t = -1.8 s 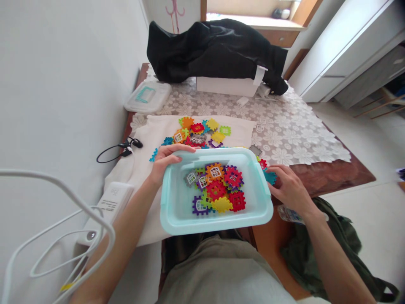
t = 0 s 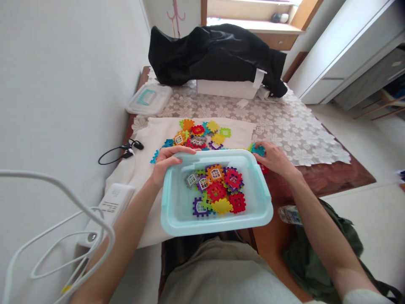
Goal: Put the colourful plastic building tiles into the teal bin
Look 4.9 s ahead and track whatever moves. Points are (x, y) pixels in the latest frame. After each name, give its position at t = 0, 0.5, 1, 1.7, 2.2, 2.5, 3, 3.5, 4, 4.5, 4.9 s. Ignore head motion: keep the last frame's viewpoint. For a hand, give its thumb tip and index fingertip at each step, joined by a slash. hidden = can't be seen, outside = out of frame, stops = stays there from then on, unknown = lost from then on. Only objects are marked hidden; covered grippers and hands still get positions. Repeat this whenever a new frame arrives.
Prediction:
stack of tiles with teal top: (258, 151) (255, 156) (256, 156) (257, 157) (257, 158) (259, 157) (262, 156) (260, 164) (265, 155) (257, 154) (253, 151)
right hand: (254, 154)/(253, 149) (250, 163)/(247, 155) (251, 160)/(249, 156) (251, 168)/(245, 164) (253, 164)/(249, 160) (252, 164)/(249, 162) (256, 161)/(258, 157) (257, 169)/(256, 166) (258, 159)/(262, 154) (253, 158)/(256, 154) (248, 157)/(250, 151)

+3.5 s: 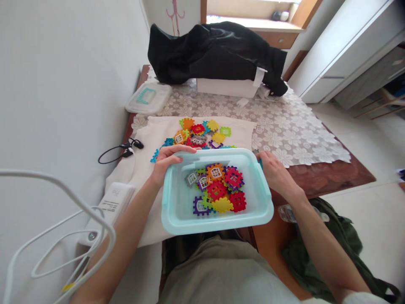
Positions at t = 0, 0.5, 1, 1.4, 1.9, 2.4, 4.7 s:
stack of tiles with teal top: (260, 163) (266, 154) (258, 153) (253, 150) (246, 147) (258, 141) (218, 177)
right hand: (257, 168)/(256, 164) (259, 158)/(262, 152) (253, 157)/(257, 152) (248, 155)/(250, 149) (246, 158)/(246, 154) (246, 150)/(257, 140) unknown

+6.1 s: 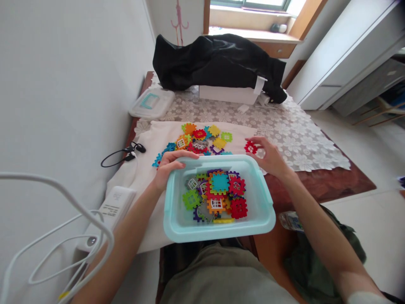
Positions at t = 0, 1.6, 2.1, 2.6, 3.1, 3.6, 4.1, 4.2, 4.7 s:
stack of tiles with red top: (251, 148) (223, 146) (225, 144) (222, 149) (225, 144) (225, 149) (225, 150) (225, 150) (226, 144)
right hand: (248, 153)/(248, 142) (217, 151)/(216, 141) (220, 148)/(218, 140) (215, 154)/(214, 147) (221, 148)/(218, 140) (220, 152)/(215, 145) unknown

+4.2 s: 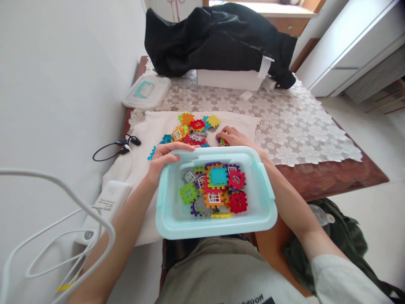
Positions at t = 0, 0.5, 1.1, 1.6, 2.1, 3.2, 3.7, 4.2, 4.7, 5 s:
stack of tiles with red top: (223, 142) (224, 135) (224, 140) (222, 137) (220, 141) (219, 143) (226, 140) (228, 137) (229, 133) (233, 129)
right hand: (218, 147)/(215, 141) (219, 138)/(216, 132) (217, 144)/(219, 138) (215, 142)/(213, 137) (214, 144)/(213, 141) (213, 148)/(211, 144) (220, 144)/(221, 138) (223, 141)/(220, 138) (221, 137)/(219, 133) (223, 132)/(221, 127)

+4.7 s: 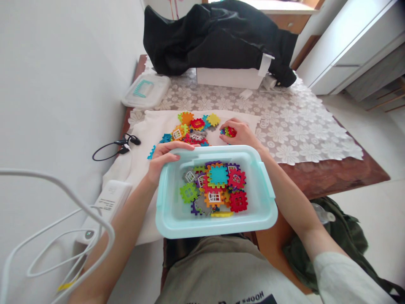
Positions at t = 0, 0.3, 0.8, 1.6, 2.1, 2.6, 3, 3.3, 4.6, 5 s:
teal plastic bin: (216, 191) (217, 191) (216, 191) (216, 191) (217, 191) (217, 192) (224, 197) (225, 200) (215, 242) (197, 182)
stack of tiles with red top: (229, 132) (233, 128) (235, 128) (223, 142) (223, 141) (226, 135) (257, 146) (214, 167) stops
left hand: (179, 158)/(192, 150) (179, 158)/(192, 149) (179, 158)/(192, 149) (179, 157)/(192, 149) (179, 157)/(192, 150) (179, 159)/(193, 150) (185, 166)/(202, 149) (184, 169)/(201, 156) (180, 176)/(183, 177) (157, 150)/(156, 152)
right hand: (221, 136)/(219, 132) (223, 131)/(221, 126) (224, 135)/(221, 128) (218, 146)/(213, 139) (216, 144)/(215, 141) (218, 137)/(215, 131) (247, 162)/(233, 146) (245, 197)/(217, 166) (171, 164)/(161, 168) unknown

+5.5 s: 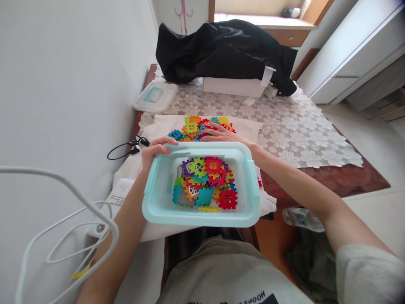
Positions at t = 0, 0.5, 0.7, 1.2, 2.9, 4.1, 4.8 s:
teal plastic bin: (201, 183) (208, 183) (211, 183) (211, 182) (211, 177) stops
right hand: (210, 152)/(201, 151) (226, 147)/(219, 134) (243, 157)/(233, 144) (231, 148)/(227, 145) (245, 152)/(240, 140) (253, 180)/(248, 183) (230, 135)/(227, 124)

